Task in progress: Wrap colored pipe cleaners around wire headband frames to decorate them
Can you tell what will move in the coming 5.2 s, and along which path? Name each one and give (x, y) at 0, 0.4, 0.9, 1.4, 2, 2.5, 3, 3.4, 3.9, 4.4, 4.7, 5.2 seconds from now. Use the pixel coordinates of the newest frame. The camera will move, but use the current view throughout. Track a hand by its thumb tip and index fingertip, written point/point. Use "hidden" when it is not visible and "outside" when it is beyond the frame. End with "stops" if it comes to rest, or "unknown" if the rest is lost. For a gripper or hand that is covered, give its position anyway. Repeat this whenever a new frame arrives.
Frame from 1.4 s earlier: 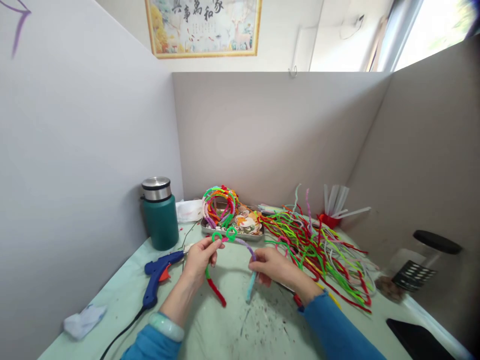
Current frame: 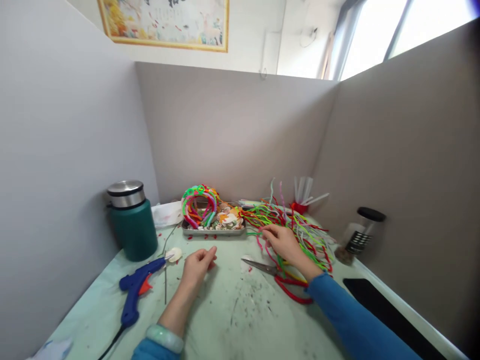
thin wire headband frame: hidden hidden hidden hidden hidden hidden (314, 220) (304, 221) (300, 220) (251, 262) (235, 254) (228, 254)
left hand: (217, 247)/(215, 261) (224, 252)/(217, 267) (227, 255)/(219, 270) (229, 257)/(220, 270) (231, 260)/(220, 271) (229, 260)/(218, 271) (229, 260)/(218, 271) (228, 259)/(219, 272) (228, 259)/(218, 271) (237, 265)/(240, 255) (221, 249)/(224, 260) (215, 247)/(219, 258)
right hand: (265, 233)/(260, 235) (289, 271)/(291, 273) (296, 260)/(292, 262) (288, 239)/(286, 240) (283, 256)/(284, 261) (316, 250)/(313, 251) (324, 235)/(319, 235) (321, 230)/(316, 230) (312, 217)/(308, 219) (254, 251)/(250, 253) (270, 241)/(269, 235) (269, 259)/(265, 254)

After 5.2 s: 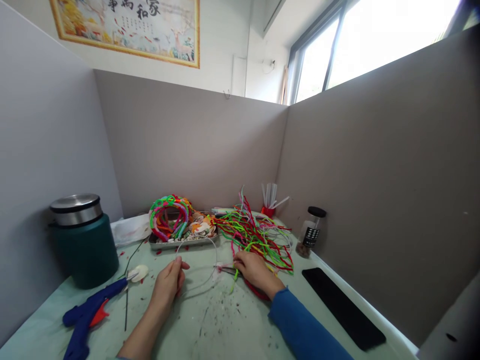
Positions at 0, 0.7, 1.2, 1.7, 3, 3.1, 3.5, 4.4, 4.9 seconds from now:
bright green pipe cleaner: hidden hidden hidden (255, 252) (211, 263) (206, 258) (263, 196) hidden hidden
pale mint pipe cleaner: hidden hidden hidden (242, 200) (242, 200) (242, 200) (242, 200) (249, 194) (206, 239)
right hand: (238, 263)/(235, 259) (264, 216)/(266, 215) (252, 252)/(254, 256) (250, 235)/(253, 242) (222, 285)/(220, 287) (217, 285)/(215, 287) (258, 209)/(257, 208) (266, 182)/(264, 185) (223, 235)/(220, 241)

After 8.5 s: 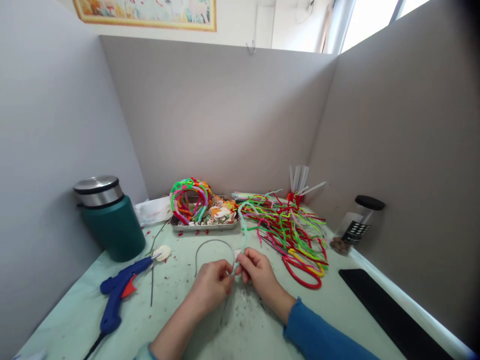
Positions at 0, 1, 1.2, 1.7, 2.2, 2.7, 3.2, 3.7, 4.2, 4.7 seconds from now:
pale mint pipe cleaner: (245, 232) (210, 287) (206, 289) (209, 301) (222, 298) (211, 305) (210, 308) (205, 316) (204, 311) (201, 314)
left hand: (236, 277)/(236, 280) (211, 247)/(214, 249) (213, 247)/(214, 252) (238, 265)/(234, 274) (240, 268)/(237, 279) (239, 265)/(235, 273) (235, 261)/(234, 270) (238, 266)/(233, 271) (229, 258)/(230, 265) (227, 256)/(230, 260)
right hand: (238, 254)/(243, 265) (218, 333)/(229, 340) (215, 344)/(226, 351) (237, 257)/(237, 267) (242, 250)/(242, 259) (238, 257)/(236, 263) (241, 256)/(234, 259) (239, 263)/(237, 270) (296, 259)/(296, 259) (313, 254)/(309, 252)

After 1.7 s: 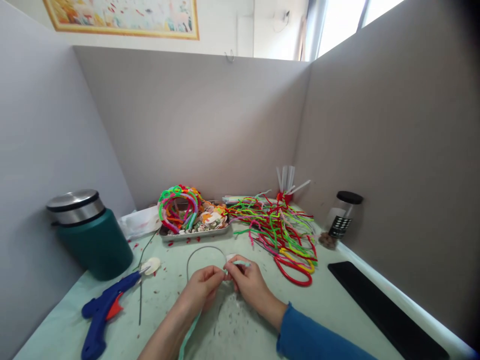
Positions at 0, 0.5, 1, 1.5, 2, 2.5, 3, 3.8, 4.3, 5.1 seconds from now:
red and yellow scissors: (279, 254) (279, 254) (279, 254) (279, 254) (279, 254) (281, 256) (277, 263) (285, 235) (285, 217) (244, 271)
pale mint pipe cleaner: (199, 312) (213, 307) (201, 317) (201, 320) (196, 329) (195, 323) (192, 327) stops
left hand: (228, 271)/(225, 281) (230, 274)/(228, 285) (229, 271)/(226, 280) (226, 267)/(226, 276) (229, 272)/(224, 278) (219, 265)/(221, 272) (217, 263)/(221, 266) (215, 262)/(219, 266) (217, 264)/(220, 269) (213, 263)/(214, 264)
right hand: (227, 263)/(228, 273) (232, 255)/(233, 264) (228, 263)/(227, 269) (232, 262)/(225, 265) (229, 269)/(229, 277) (286, 259)/(287, 258) (302, 252)/(299, 250) (289, 239)/(282, 243) (284, 227)/(280, 202) (242, 284)/(241, 266)

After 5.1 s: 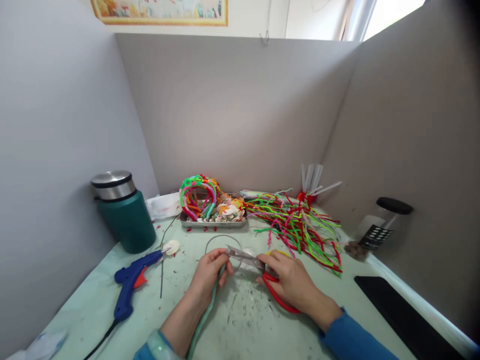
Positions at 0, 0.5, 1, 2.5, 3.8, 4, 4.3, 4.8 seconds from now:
red and yellow scissors: (264, 267) (263, 265) (263, 268) (262, 267) (267, 262) (268, 262) (268, 259) (287, 253)
pale mint pipe cleaner: (207, 312) (207, 313) (206, 312) (207, 312) (220, 312) (220, 313) (217, 319) (215, 318)
left hand: (231, 254)/(232, 255) (233, 252)/(231, 256) (232, 251)/(231, 255) (232, 252)/(231, 254) (253, 267)/(252, 283) (252, 267)/(252, 282) (255, 269)/(249, 277) (243, 258)/(239, 265)
right hand: (259, 279)/(258, 261) (260, 277)/(257, 258) (258, 277)/(256, 258) (256, 281)/(257, 265) (254, 269)/(252, 253) (255, 268)/(254, 253) (255, 267)/(254, 253) (295, 257)/(290, 252)

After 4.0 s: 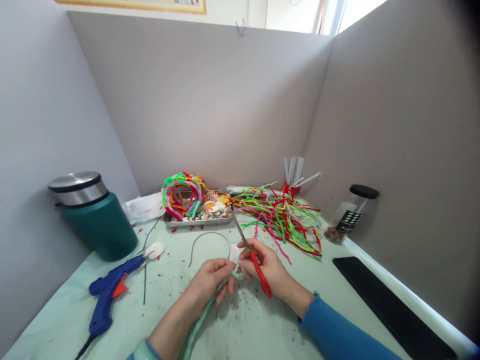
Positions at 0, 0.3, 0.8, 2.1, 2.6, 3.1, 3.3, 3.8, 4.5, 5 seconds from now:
red and yellow scissors: (251, 255) (251, 252) (271, 244) stops
left hand: (237, 261)/(237, 276) (240, 264)/(235, 272) (228, 254)/(225, 261) (229, 256)/(226, 264) (229, 254)/(225, 262) (230, 257)/(225, 264) (229, 258)/(225, 265) (228, 255)/(224, 262) stops
right hand: (239, 263)/(239, 248) (240, 261)/(239, 247) (280, 247)/(275, 243) (235, 259)/(233, 261) (229, 257)/(230, 259) (231, 258)/(232, 261) (232, 262)/(231, 261) (229, 258)/(231, 258) (232, 256)/(231, 255) (229, 256)/(233, 259)

